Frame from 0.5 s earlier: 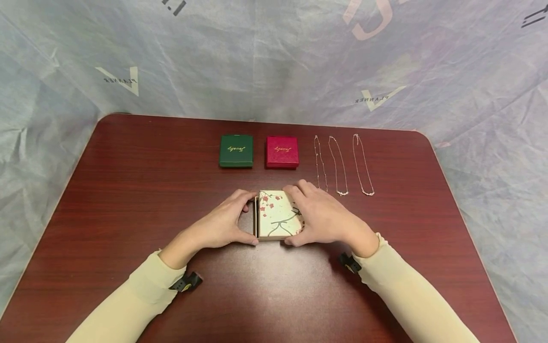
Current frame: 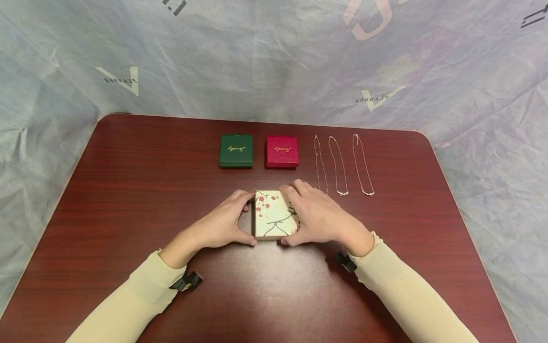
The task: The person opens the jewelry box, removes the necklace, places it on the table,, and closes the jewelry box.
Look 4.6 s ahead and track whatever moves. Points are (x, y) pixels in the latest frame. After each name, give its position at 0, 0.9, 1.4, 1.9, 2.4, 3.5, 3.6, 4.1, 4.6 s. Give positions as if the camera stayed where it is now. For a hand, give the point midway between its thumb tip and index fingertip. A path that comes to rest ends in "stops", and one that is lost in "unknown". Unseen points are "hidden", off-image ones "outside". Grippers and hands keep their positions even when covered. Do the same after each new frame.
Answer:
left hand: (257, 218) (255, 219) (256, 217) (257, 217) (259, 217) (259, 216) (259, 216) (260, 215) (258, 206)

